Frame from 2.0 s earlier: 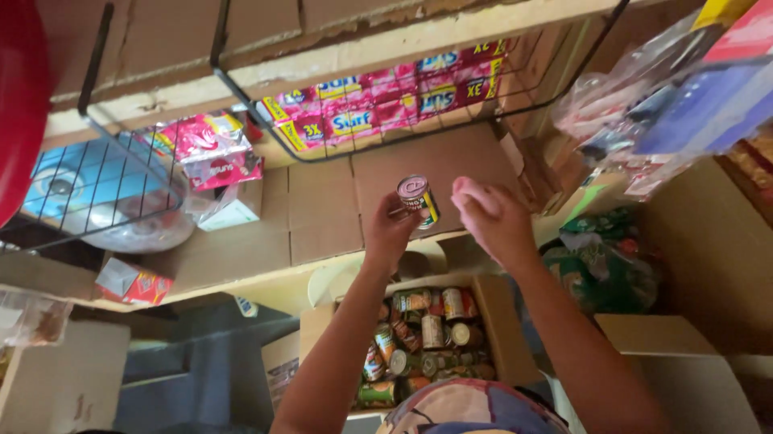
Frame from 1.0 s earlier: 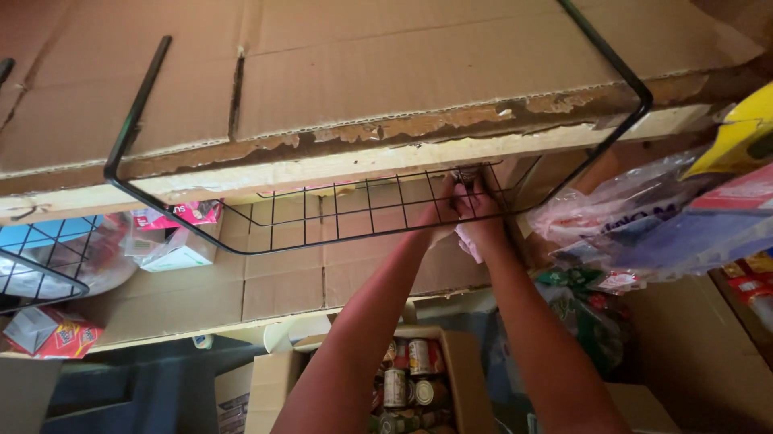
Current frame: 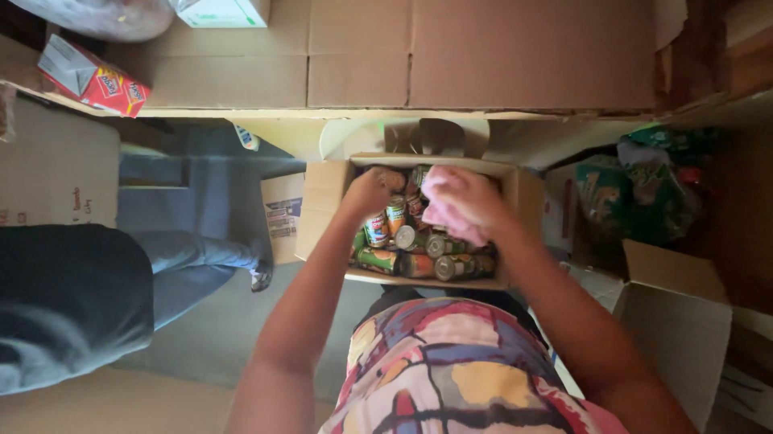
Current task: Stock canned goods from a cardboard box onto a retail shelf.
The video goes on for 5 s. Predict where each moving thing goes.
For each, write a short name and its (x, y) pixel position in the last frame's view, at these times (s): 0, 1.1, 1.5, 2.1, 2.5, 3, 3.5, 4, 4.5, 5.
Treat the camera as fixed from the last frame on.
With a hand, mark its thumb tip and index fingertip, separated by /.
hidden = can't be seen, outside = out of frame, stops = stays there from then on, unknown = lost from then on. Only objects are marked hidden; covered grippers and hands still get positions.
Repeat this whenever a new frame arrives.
pink cloth: (449, 207) (358, 206) (425, 211) (481, 239) (537, 212) (610, 152) (630, 124) (636, 24) (609, 91) (408, 218)
dark-label sardine can: hidden (364, 222) (379, 214) (433, 219) (457, 191) (581, 76) (625, 43) outside outside outside
left hand: (388, 185)/(391, 175) (385, 233)/(363, 199) (383, 228)/(361, 179) (406, 201)/(430, 201) (453, 197)/(437, 161) (584, 99)/(585, 26) (576, 85)/(586, 32) outside (569, 65)/(581, 49) (364, 219)/(366, 205)
right hand: (434, 190)/(431, 178) (352, 218)/(346, 191) (413, 192)/(404, 177) (483, 234)/(486, 193) (544, 199)/(545, 173) (605, 131)/(636, 79) (623, 113)/(660, 69) outside (611, 86)/(621, 54) (399, 210)/(398, 205)

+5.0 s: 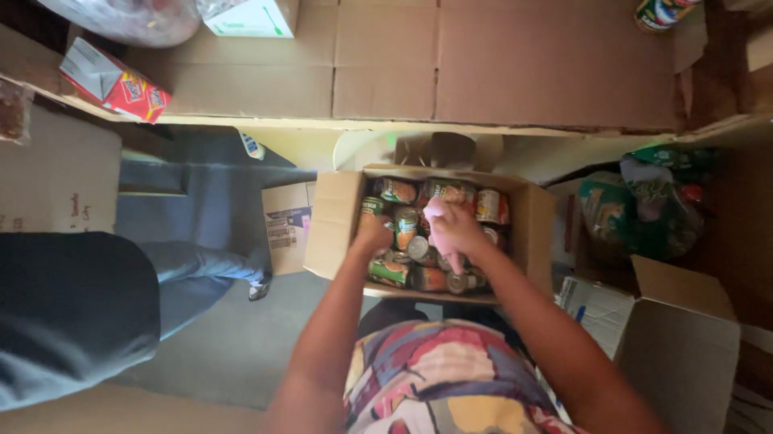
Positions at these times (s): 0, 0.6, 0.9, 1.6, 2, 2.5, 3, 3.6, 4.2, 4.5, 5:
pink cloth: (442, 229) (406, 231) (459, 235) (441, 231) (469, 247) (493, 281) (460, 159) (355, 29) outside outside outside
green Fresca tuna can: (406, 228) (409, 219) (411, 215) (419, 221) (442, 250) (430, 239) (379, 94) outside outside outside outside
left hand: (389, 230)/(390, 215) (400, 215)/(398, 198) (404, 222)/(401, 219) (419, 236)/(414, 202) (438, 276)/(434, 239) (409, 242)/(442, 243) (393, 120)/(356, 84) (325, 18)/outside outside outside outside
right hand: (434, 221)/(430, 216) (404, 226)/(407, 207) (454, 222)/(454, 220) (437, 228)/(433, 209) (461, 245)/(450, 228) (486, 287)/(493, 244) (447, 164)/(458, 117) (330, 25)/outside outside outside outside

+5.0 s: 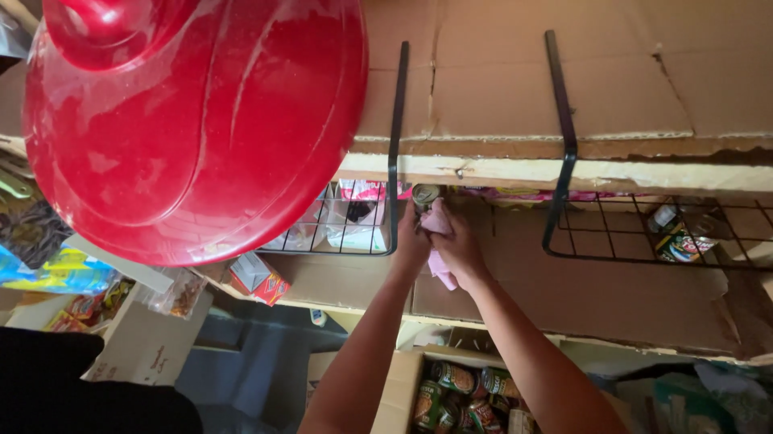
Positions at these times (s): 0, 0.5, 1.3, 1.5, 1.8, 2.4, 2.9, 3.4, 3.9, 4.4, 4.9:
pink cloth: (440, 241) (443, 253) (486, 424) outside (480, 425) outside outside outside (509, 372) (474, 264) (471, 236)
green Fresca tuna can: hidden hidden outside outside (461, 430) outside outside outside (476, 346) (460, 240) (456, 224)
left hand: (425, 225)/(418, 194) (421, 237)/(416, 214) (447, 431)/(441, 420) outside/(451, 417) outside/(459, 406) (471, 419)/(473, 399) outside outside/(502, 409) (474, 367)/(461, 329) (457, 256)/(448, 228) (443, 238)/(438, 215)
right hand: (432, 231)/(436, 203) (437, 249)/(437, 214) (482, 424)/(480, 410) outside/(462, 417) (475, 429)/(472, 408) outside/(501, 421) outside outside (490, 378)/(500, 340) (457, 258)/(470, 239) (453, 232)/(468, 210)

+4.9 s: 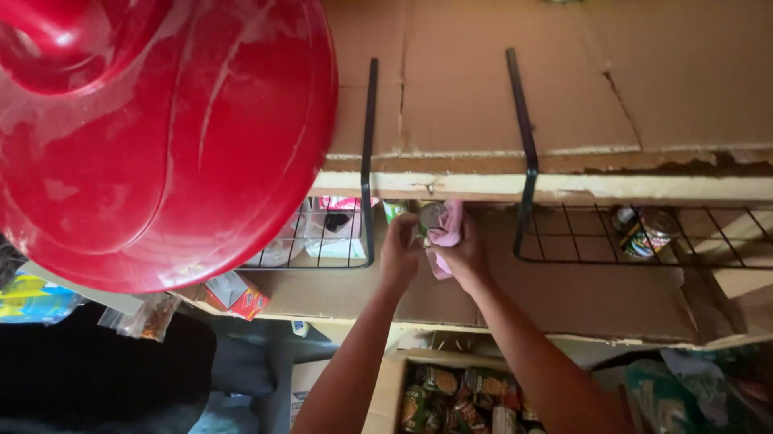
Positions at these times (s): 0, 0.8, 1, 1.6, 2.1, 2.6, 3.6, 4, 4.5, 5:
pink cloth: (447, 235) (442, 225) (460, 251) (526, 384) (510, 398) (543, 430) outside outside (468, 273) (459, 237)
green Fresca tuna can: (432, 223) (421, 203) (415, 194) stops
green Fresca tuna can: (472, 363) (472, 363) (472, 363) (472, 363) (479, 381) (492, 391) outside (510, 355) (451, 227) (443, 199)
left hand: (420, 238)/(413, 215) (399, 224)/(377, 201) (405, 253)/(399, 239) (462, 374)/(456, 359) (482, 388)/(473, 364) (511, 426)/(485, 394) outside (520, 401)/(498, 343) (444, 247)/(433, 216) (434, 228)/(406, 193)
right hand: (429, 232)/(443, 210) (432, 223)/(436, 207) (453, 254)/(458, 234) (507, 373)/(519, 359) (502, 380)/(503, 375) (555, 422)/(543, 406) outside (539, 415)/(547, 366) (445, 253)/(464, 224) (444, 206)/(461, 184)

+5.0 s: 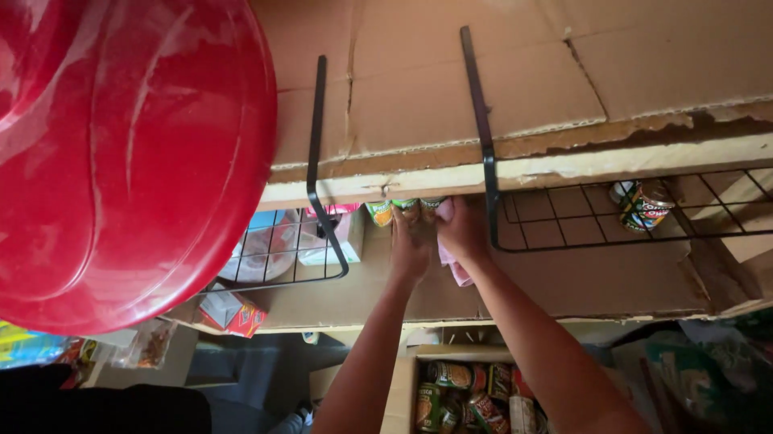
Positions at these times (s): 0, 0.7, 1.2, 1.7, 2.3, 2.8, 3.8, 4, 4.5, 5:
pink cloth: (452, 244) (501, 313) outside outside outside outside outside outside outside (475, 333)
green Fresca tuna can: (432, 206) hidden hidden hidden hidden (417, 194) stops
green Fresca tuna can: outside outside outside outside outside outside outside outside (471, 418) (450, 289)
left hand: (426, 237)/(394, 205) (473, 322)/(478, 287) outside outside outside outside outside outside/(483, 430) outside/(447, 369) (461, 318)/(443, 272)
right hand: (434, 214)/(448, 190) (505, 307)/(499, 280) outside outside outside outside outside outside outside/(506, 432) (441, 324)/(461, 289)

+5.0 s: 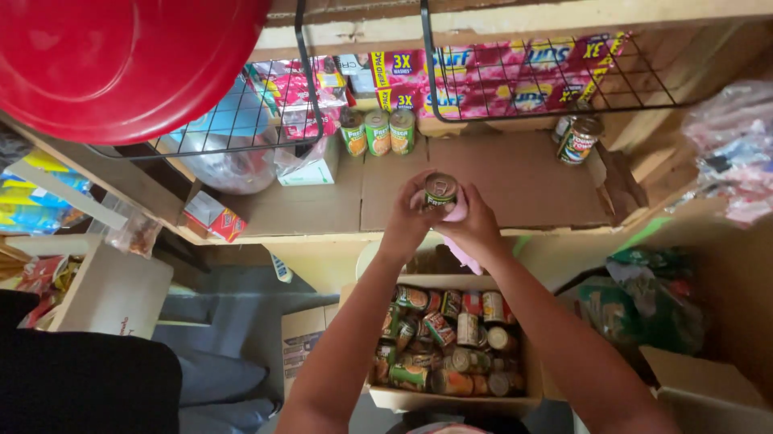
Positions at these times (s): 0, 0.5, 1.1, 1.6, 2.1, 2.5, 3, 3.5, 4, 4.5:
pink cloth: (460, 229) (406, 188) (386, 178) (410, 198) (511, 341) (489, 347) (519, 319) (502, 348) (505, 333) (503, 290)
green Fresca tuna can: (440, 195) (370, 158) (353, 142) (359, 131) stops
green Fresca tuna can: (470, 360) (470, 360) (470, 360) (470, 360) (470, 360) (477, 344) (497, 318) (490, 300) (489, 297) (472, 244)
left hand: (449, 209)/(436, 171) (378, 169)/(356, 146) (355, 166)/(344, 145) (373, 174)/(368, 160) (472, 354)/(461, 341) (483, 355)/(474, 331) (505, 329)/(494, 297) (504, 280)/(486, 269) (500, 274)/(485, 264) (495, 259)/(479, 222)
right hand: (430, 221)/(450, 191) (390, 179)/(389, 155) (363, 162)/(366, 138) (396, 182)/(397, 161) (501, 320)/(497, 314) (483, 346)/(489, 324) (523, 305)/(522, 298) (513, 301)/(491, 299) (516, 292)/(504, 288) (500, 278)/(505, 257)

